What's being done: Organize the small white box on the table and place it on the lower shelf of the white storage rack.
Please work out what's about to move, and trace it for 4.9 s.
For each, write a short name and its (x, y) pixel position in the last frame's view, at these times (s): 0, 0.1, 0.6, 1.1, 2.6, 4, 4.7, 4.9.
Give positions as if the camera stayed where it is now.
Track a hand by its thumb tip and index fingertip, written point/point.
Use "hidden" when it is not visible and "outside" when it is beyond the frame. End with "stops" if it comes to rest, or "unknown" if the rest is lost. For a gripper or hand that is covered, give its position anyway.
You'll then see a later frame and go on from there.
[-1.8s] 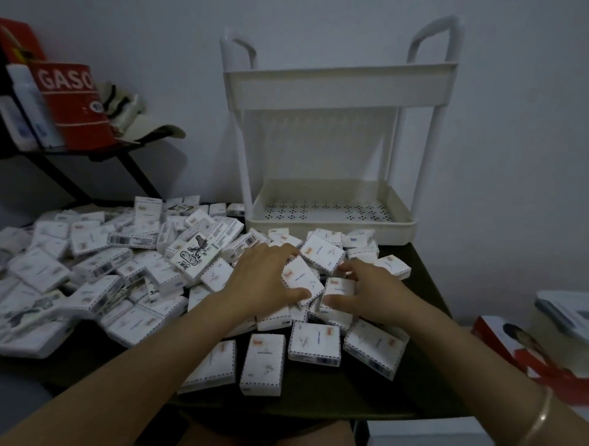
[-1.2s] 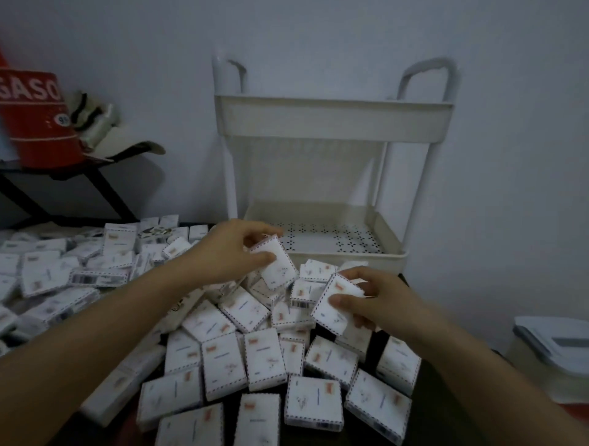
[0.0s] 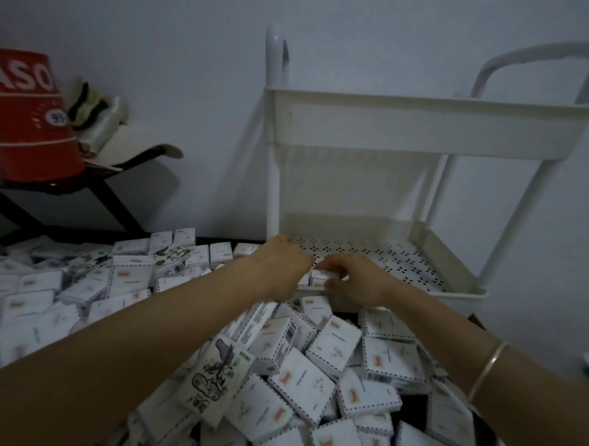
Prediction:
small white box: (333, 345) (333, 345) (333, 345) (333, 345) (309, 228) (299, 267) stops
small white box: (391, 360) (391, 360) (391, 360) (391, 360) (358, 273) (316, 267) (323, 269) (323, 269)
small white box: hidden hidden hidden hidden hidden (297, 326) (306, 337) (309, 324)
left hand: (297, 275)/(303, 266) (299, 273)/(308, 264) (293, 281)/(297, 273) (316, 274)/(329, 269) (300, 223)/(313, 209) (300, 254)/(314, 258) (306, 336)/(315, 310) (300, 311)/(317, 297)
right hand: (325, 281)/(317, 265) (324, 279)/(315, 264) (325, 277)/(316, 269) (326, 276)/(323, 258) (363, 272)/(371, 259) (326, 266)/(317, 259) (370, 321)/(363, 301) (373, 328)/(363, 304)

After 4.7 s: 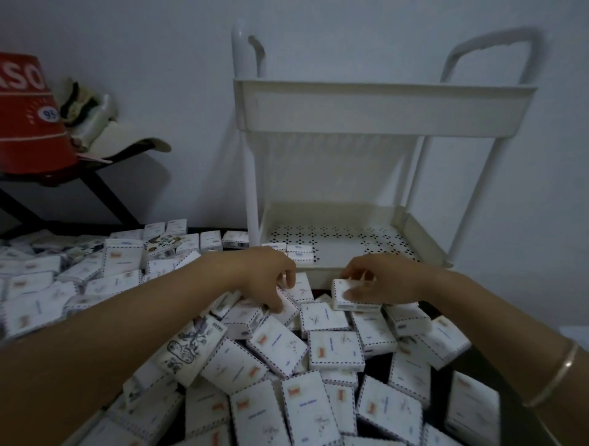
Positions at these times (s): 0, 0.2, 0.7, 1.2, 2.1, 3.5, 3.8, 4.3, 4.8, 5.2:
small white box: (283, 307) (285, 295) (285, 255) (301, 210) hidden (272, 240) stops
small white box: (354, 294) (357, 296) (347, 276) (354, 244) (312, 228) (297, 240) stops
small white box: (300, 288) (300, 288) (300, 288) (300, 288) (300, 288) (288, 295) (292, 273) (302, 215) (275, 233) (275, 233)
small white box: hidden hidden hidden (356, 290) (356, 290) (352, 289) (352, 288) (349, 250) (327, 220) (300, 228)
left hand: (284, 307)/(293, 285) (278, 285)/(294, 272) (269, 238)/(285, 241) (289, 206)/(318, 180) (274, 239)/(271, 238) (295, 306)/(297, 273) (305, 283)/(302, 250) (295, 208)/(309, 195) (268, 222)/(270, 221) (277, 228)/(275, 229)
right hand: (343, 292)/(339, 276) (345, 298)/(338, 279) (342, 267)/(339, 260) (349, 231)/(343, 232) (312, 228)/(310, 212) (355, 282)/(365, 273) (348, 296)/(361, 270) (353, 237)/(347, 217) (325, 212)/(330, 201) (295, 226)/(295, 215)

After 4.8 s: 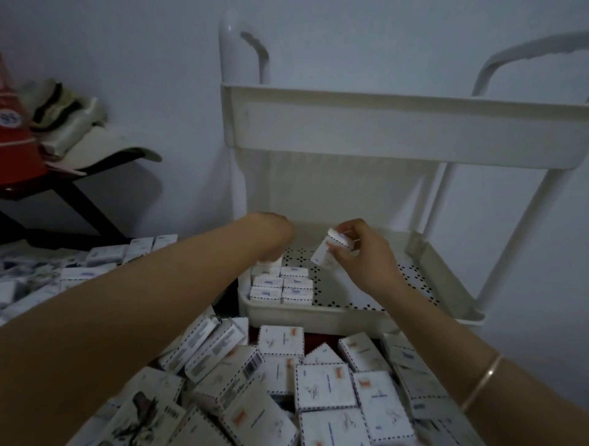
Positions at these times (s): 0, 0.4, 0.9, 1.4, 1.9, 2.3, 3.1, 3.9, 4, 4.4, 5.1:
small white box: (331, 249) (301, 255) (294, 263) stops
small white box: (214, 349) (214, 349) (214, 349) (210, 347) (210, 315) (274, 256) hidden hidden hidden hidden hidden
small white box: (230, 377) (230, 377) (230, 377) (230, 377) (235, 369) (331, 245) (325, 276) (328, 286) (329, 283) (325, 282) (299, 258)
left hand: (263, 248)/(267, 246) (274, 256)/(271, 258) (250, 292)/(275, 307) (207, 351)/(238, 318) (227, 306)/(236, 282) (278, 251)/(282, 230) (280, 234)/(286, 230) (266, 270)/(274, 259) (268, 269)/(274, 259) (274, 267)/(284, 256) (270, 269)/(275, 255)
right hand: (329, 241)/(337, 229) (294, 254)/(296, 240) (298, 263)/(296, 247) (269, 296)/(260, 283) (234, 348)/(245, 330) (335, 246)/(334, 239) (304, 255)/(300, 255) (292, 265)/(291, 266) (296, 263)/(294, 263) (301, 257)/(298, 273) (297, 258)/(294, 244)

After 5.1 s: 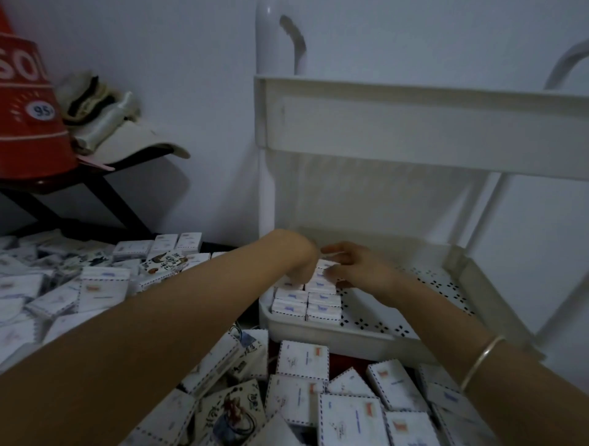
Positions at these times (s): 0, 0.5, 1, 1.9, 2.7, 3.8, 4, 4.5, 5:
small white box: (352, 420) (352, 420) (352, 420) (338, 386) (318, 235) hidden hidden (296, 256) (296, 256)
small white box: (411, 429) (411, 429) (411, 429) outside (382, 271) (318, 263) (319, 262) stops
small white box: hidden hidden hidden (358, 402) (358, 402) (358, 402) (358, 402) (364, 403) (366, 366)
left hand: (294, 277)/(300, 262) (293, 278)/(296, 267) (336, 287)/(348, 289) (344, 384)/(354, 359) (312, 221)/(324, 208) (302, 242)/(303, 241) (339, 259)/(340, 255) (371, 427)/(365, 367) (368, 378)/(382, 336)
right hand: (324, 268)/(321, 251) (324, 266)/(327, 278) (340, 287)/(331, 290) outside/(386, 396) (378, 252)/(387, 248) (320, 250)/(316, 259) (335, 254)/(328, 257) (422, 309)/(416, 310) (438, 362)/(480, 368)

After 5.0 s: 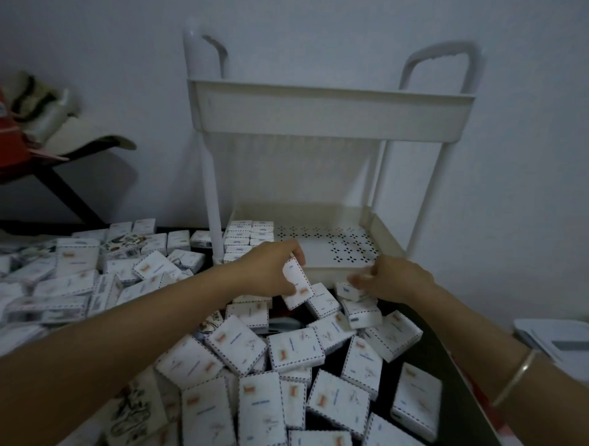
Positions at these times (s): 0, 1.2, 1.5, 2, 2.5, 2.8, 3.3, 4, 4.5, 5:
small white box: (294, 281) (262, 202) (257, 206) (250, 212) (242, 218) stops
small white box: (351, 290) (297, 201) (279, 209) (267, 221) stops
small white box: (331, 332) (331, 332) (331, 332) (331, 332) (331, 332) (337, 327) (319, 290) (264, 193) hidden hidden
small white box: (362, 313) (362, 313) (362, 313) (362, 313) (362, 313) (362, 313) (360, 294) (310, 214) (286, 200) (266, 213)
left hand: (296, 290)/(304, 262) (259, 195)/(265, 185) (249, 210)/(252, 205) (252, 217)/(250, 215) (330, 296)/(326, 298) (343, 337)/(312, 316) (321, 300)/(313, 286) (262, 189)/(267, 178) (241, 203)/(242, 203) (246, 215)/(244, 213)
right hand: (344, 274)/(374, 277) (297, 200)/(304, 182) (282, 209)/(280, 199) (273, 221)/(265, 214) (322, 236)/(311, 229) (351, 271)/(363, 274) (348, 280)/(357, 279) (312, 211)/(313, 201) (288, 199)/(287, 189) (270, 213)/(263, 208)

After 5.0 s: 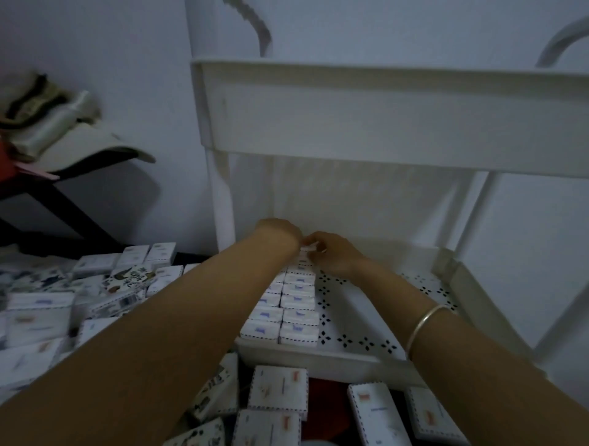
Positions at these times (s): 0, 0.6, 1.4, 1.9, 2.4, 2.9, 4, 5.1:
small white box: outside outside outside (336, 332) hidden hidden (266, 261) hidden
small white box: outside outside outside (477, 430) (364, 251) (316, 233) (294, 265) hidden
small white box: hidden outside outside outside outside outside outside (310, 381)
small white box: (377, 415) (377, 415) (377, 415) (377, 415) (377, 415) (377, 415) (377, 415) (359, 411)
left hand: (280, 252)/(279, 247) (373, 430)/(367, 398) outside (331, 339)/(352, 294) (290, 213)/(301, 197) (285, 225)/(285, 224) outside/(288, 427) (307, 379)/(319, 341)
right hand: (312, 250)/(303, 241) (377, 292)/(380, 248) outside (446, 397)/(453, 352) (371, 249)/(369, 229) (320, 238)/(314, 226) (330, 322)/(310, 310) outside/(360, 408)

